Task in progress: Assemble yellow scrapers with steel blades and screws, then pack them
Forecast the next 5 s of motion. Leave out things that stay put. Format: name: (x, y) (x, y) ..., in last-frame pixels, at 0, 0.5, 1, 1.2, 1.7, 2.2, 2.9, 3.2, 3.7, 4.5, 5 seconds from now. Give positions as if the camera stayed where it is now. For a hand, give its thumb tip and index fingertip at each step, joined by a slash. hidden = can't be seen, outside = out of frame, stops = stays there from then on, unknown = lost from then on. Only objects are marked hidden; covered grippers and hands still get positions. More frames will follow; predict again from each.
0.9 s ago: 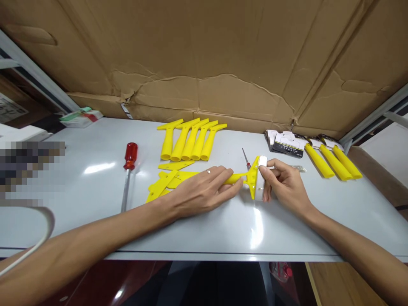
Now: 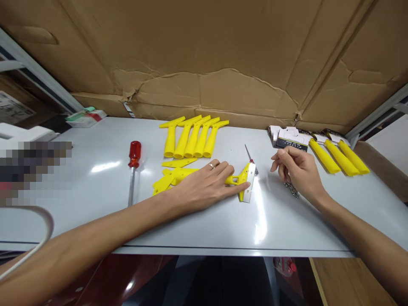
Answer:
yellow scraper handle: (222, 179) (217, 178) (219, 181) (219, 181) (229, 190) (229, 182) (230, 183) (233, 183) (232, 185) stops
steel scraper blade: (250, 183) (251, 183) (258, 183) (258, 183) (261, 185) (264, 189) (266, 188) (267, 189) (260, 189) stops
left hand: (225, 182)/(248, 183) (233, 184)/(249, 183) (213, 166)/(219, 162) (185, 173)/(187, 173) (226, 200)/(238, 187) (220, 181)/(232, 180) (222, 183)/(234, 182) (222, 183)/(235, 183) (222, 186)/(232, 186) (227, 186)/(235, 188) (172, 169)/(173, 171)
right hand: (275, 152)/(271, 165) (266, 167)/(261, 165) (268, 167)/(262, 165) (265, 174)/(260, 162) (261, 203)/(250, 159) (265, 205)/(252, 160) (266, 206)/(253, 161) (265, 198)/(256, 175) (256, 191)/(252, 176) (257, 192)/(256, 183) (259, 191)/(259, 187)

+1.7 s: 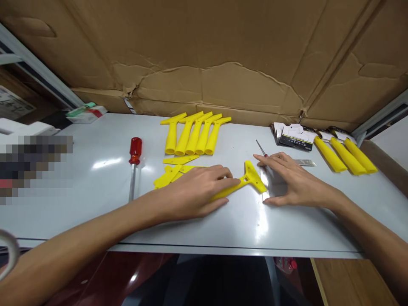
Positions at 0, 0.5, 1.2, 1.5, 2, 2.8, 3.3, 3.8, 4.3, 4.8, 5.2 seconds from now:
yellow scraper handle: (232, 187) (232, 179) (233, 180) (235, 180) (234, 182) (233, 181) (232, 183) (232, 183) (232, 183) (232, 183) (235, 184)
yellow cover plate: (168, 176) (168, 176) (168, 176) (168, 176) (168, 176) (168, 176) (163, 182) (159, 180) (260, 187) (262, 184) (261, 184)
left hand: (229, 197)/(241, 184) (222, 178)/(235, 177) (225, 180)/(237, 180) (224, 181)/(237, 180) (225, 183)/(235, 184) (230, 184)/(238, 186) (174, 166)/(175, 168) (172, 168)/(167, 171) (261, 179)/(257, 171) (256, 171)/(260, 172) (250, 186)/(260, 180)
right hand: (265, 201)/(253, 156) (268, 203)/(256, 157) (270, 204)/(256, 158) (269, 196)/(259, 172) (259, 189)/(255, 173) (260, 189)/(259, 181) (263, 189)/(262, 184) (262, 189)/(261, 186) (263, 189)/(263, 174) (267, 187)/(259, 178) (263, 187)/(259, 183)

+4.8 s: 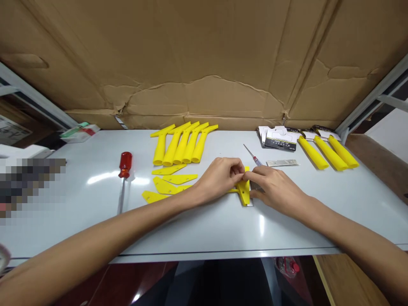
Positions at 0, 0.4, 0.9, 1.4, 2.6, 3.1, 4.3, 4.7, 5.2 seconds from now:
yellow scraper handle: (229, 190) (225, 189) (221, 188) (220, 182) (205, 179) (205, 189) (213, 197) stops
steel scraper blade: (250, 190) (249, 191) (245, 191) (244, 187) (235, 161) (232, 187) (241, 194) (240, 188) (244, 188)
yellow cover plate: (244, 187) (243, 187) (239, 188) (237, 183) (227, 166) (223, 190) (229, 194) (228, 187) (236, 190)
left hand: (241, 175)/(244, 176) (234, 190)/(245, 184) (225, 192)/(237, 189) (213, 185)/(237, 180) (225, 172)/(213, 179) (225, 192)/(212, 199) (234, 193)/(229, 202) (232, 190)/(224, 199) (235, 187)/(226, 199)
right hand: (253, 190)/(245, 182) (249, 190)/(246, 186) (245, 193)/(241, 184) (246, 188)/(234, 178) (279, 178)/(278, 179) (273, 181)/(273, 186) (233, 184)/(232, 190) (230, 182)/(233, 173) (232, 184)/(233, 167)

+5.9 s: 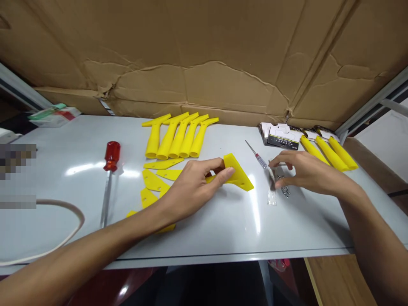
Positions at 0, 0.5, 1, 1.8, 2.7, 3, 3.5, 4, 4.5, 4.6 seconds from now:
yellow scraper handle: (209, 180) (210, 180) (212, 183) (213, 186) (213, 187) (214, 189) (213, 189) (212, 190) (208, 182) (207, 179)
steel scraper blade: (271, 186) (267, 177) (258, 174) (250, 179) (247, 182) (246, 182) (245, 184) (247, 183) (240, 170) (239, 167)
yellow cover plate: (237, 173) (235, 175) (237, 180) (240, 184) (240, 184) (240, 187) (238, 187) (240, 187) (234, 175) (233, 171)
left hand: (233, 170)/(224, 184) (235, 179)/(227, 184) (236, 184)/(233, 187) (238, 189)/(235, 191) (238, 190)/(233, 192) (238, 193)/(234, 195) (236, 190)/(231, 193) (239, 190)/(234, 195) (236, 179)/(231, 181) (235, 176)/(232, 177)
right hand: (271, 184)/(269, 170) (268, 180)/(267, 156) (260, 174)/(264, 159) (248, 180)/(250, 167) (250, 182)/(250, 186) (248, 186)/(245, 185) (248, 186)/(241, 186) (249, 185)/(248, 187) (247, 185)/(235, 170) (247, 184)/(236, 169)

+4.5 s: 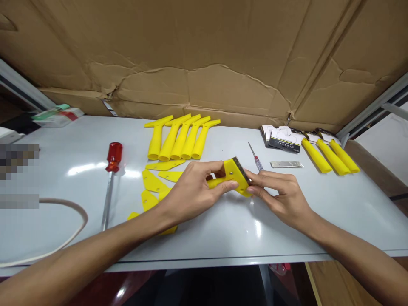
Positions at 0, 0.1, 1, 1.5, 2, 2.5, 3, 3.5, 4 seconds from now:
yellow scraper handle: (210, 184) (210, 180) (208, 177) (195, 172) (194, 180) (197, 180) (199, 182) stops
steel scraper blade: (242, 172) (242, 169) (241, 166) (245, 184) (247, 190) (247, 193) (246, 195) (246, 198) (245, 202)
yellow cover plate: (237, 177) (236, 173) (234, 170) (239, 183) (239, 188) (241, 185) (239, 194) (240, 196) (238, 198)
left hand: (238, 181)/(233, 183) (238, 178)/(235, 179) (236, 174)/(227, 179) (230, 181)/(230, 186) (231, 185)/(227, 190) (233, 185)/(229, 190) (229, 193)/(230, 193) (230, 196)/(232, 193) (230, 201)/(233, 193)
right hand: (249, 188)/(238, 173) (250, 186)/(238, 172) (254, 186)/(246, 170) (282, 173)/(279, 176) (242, 191)/(236, 189) (246, 190)/(236, 183) (283, 175)/(279, 177) (279, 172)/(279, 177) (242, 200)/(238, 200)

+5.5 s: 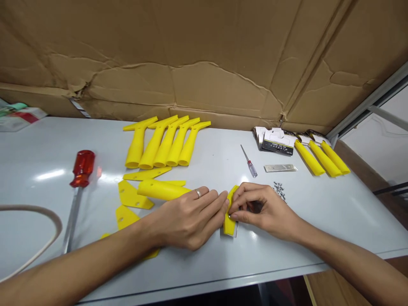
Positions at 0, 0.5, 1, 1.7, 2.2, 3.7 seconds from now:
yellow scraper handle: (186, 196) (189, 196) (185, 193) (185, 192) (190, 193) (197, 175)
steel scraper blade: (237, 217) (240, 212) (238, 207) (239, 199) (241, 199) (241, 171)
yellow cover plate: (230, 211) (233, 210) (232, 207) (232, 202) (232, 200) (234, 173)
left hand: (222, 217)/(225, 207) (223, 214)/(227, 206) (224, 209)/(225, 204) (225, 202)/(226, 201) (225, 201)/(234, 198) (233, 170)/(234, 178)
right hand: (230, 216)/(228, 216) (251, 179)/(248, 180) (237, 231)/(230, 217) (243, 210)/(231, 211) (243, 205)/(229, 202) (245, 176)/(242, 178)

